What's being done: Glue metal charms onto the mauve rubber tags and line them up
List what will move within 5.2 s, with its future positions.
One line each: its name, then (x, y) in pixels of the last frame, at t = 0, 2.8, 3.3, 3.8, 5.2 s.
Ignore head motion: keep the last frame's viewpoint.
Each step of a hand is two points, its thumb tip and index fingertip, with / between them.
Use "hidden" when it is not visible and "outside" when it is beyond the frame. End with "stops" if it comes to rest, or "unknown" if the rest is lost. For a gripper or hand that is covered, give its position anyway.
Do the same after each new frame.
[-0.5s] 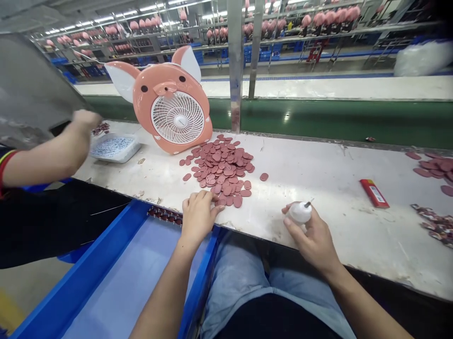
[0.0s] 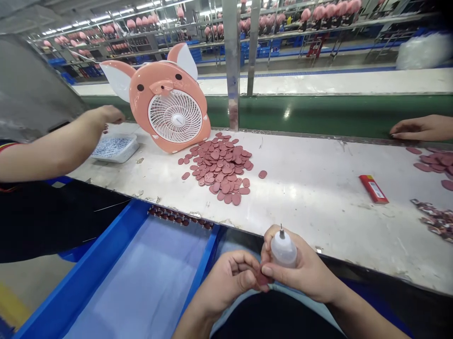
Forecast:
translucent glue bottle with needle tip: (284, 250) hidden (329, 282) hidden (267, 200)
mauve oval rubber tag: (262, 279) (253, 268) (253, 271) (251, 270) (238, 245)
left hand: (263, 282)/(262, 277) (258, 288)/(251, 258) (259, 293)/(252, 262) (252, 285)/(250, 258) (238, 245)/(238, 235)

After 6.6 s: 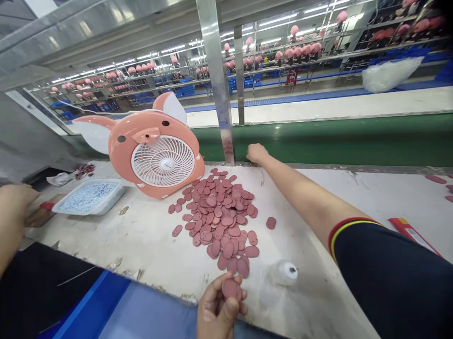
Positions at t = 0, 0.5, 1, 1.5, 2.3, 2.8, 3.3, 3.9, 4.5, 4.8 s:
mauve oval rubber tag: (231, 289) outside hidden hidden outside hidden hidden outside outside outside
small dark red and white charm: (270, 178) (358, 271) hidden hidden hidden hidden hidden hidden outside outside
left hand: (237, 295)/(229, 277) outside unknown
right hand: (240, 153)/(247, 153) (371, 277)/(340, 250) unknown

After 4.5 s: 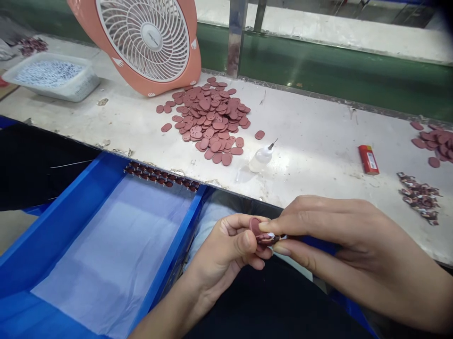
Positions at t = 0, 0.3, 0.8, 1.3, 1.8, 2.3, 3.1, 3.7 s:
mauve oval rubber tag: (257, 229) (249, 227) (252, 227) (255, 200) (218, 205) (164, 191) (168, 189) (168, 188)
small dark red and white charm: (269, 238) (258, 227) (261, 228) (260, 209) (208, 218) (159, 197) (165, 192) (165, 192)
left hand: (255, 232)/(265, 228) (237, 219)/(262, 221) (242, 224)/(263, 226) (232, 212)/(243, 204) (219, 219)/(214, 223) (163, 194)/(160, 200) (172, 188)/(169, 191) (172, 187)/(167, 192)
right hand: (282, 255)/(263, 243) (276, 242)/(263, 218) (265, 239)/(252, 226) (264, 216)/(260, 206) (225, 219)/(218, 212) (243, 251)/(236, 250) (252, 228)/(245, 223) (253, 225)/(246, 222)

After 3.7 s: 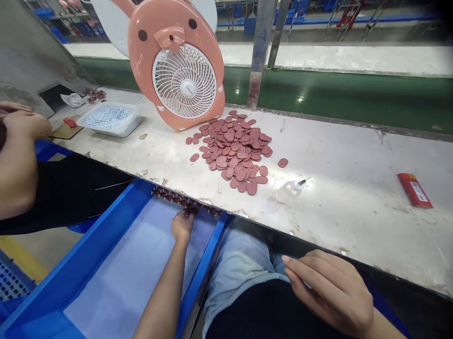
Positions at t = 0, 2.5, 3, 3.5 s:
translucent glue bottle with needle tip: (289, 191) hidden hidden outside
left hand: (195, 209)/(190, 213) (292, 296)/(290, 258) stops

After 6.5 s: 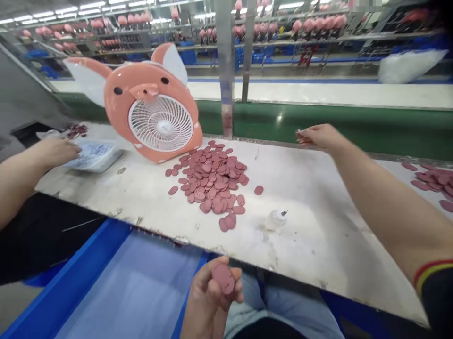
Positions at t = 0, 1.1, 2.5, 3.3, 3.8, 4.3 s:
small dark red and white charm: (301, 137) outside outside outside outside outside
right hand: (298, 127)/(296, 136) outside outside outside outside outside

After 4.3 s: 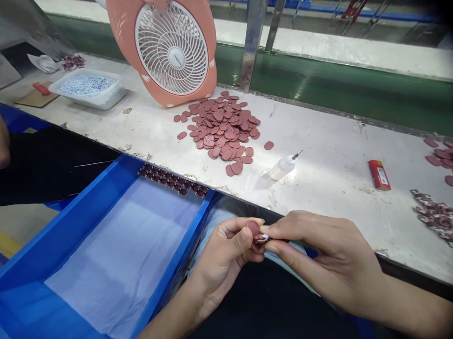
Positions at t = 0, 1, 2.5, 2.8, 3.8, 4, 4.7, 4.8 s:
mauve oval rubber tag: (253, 231) (245, 234) (250, 235) (244, 204) (189, 196) (185, 195) hidden hidden
small dark red and white charm: (260, 239) (252, 235) (257, 240) (237, 215) (186, 199) (182, 198) hidden hidden
left hand: (252, 227)/(260, 227) (237, 226)/(253, 226) (241, 227)/(260, 227) (228, 220)/(228, 217) unknown
right hand: (269, 246)/(263, 240) (271, 239)/(262, 227) (264, 245)/(257, 236) (251, 222)/(247, 214) (252, 242)/(243, 242) (253, 240)/(246, 240) (258, 236)/(252, 235) (261, 235)/(255, 236)

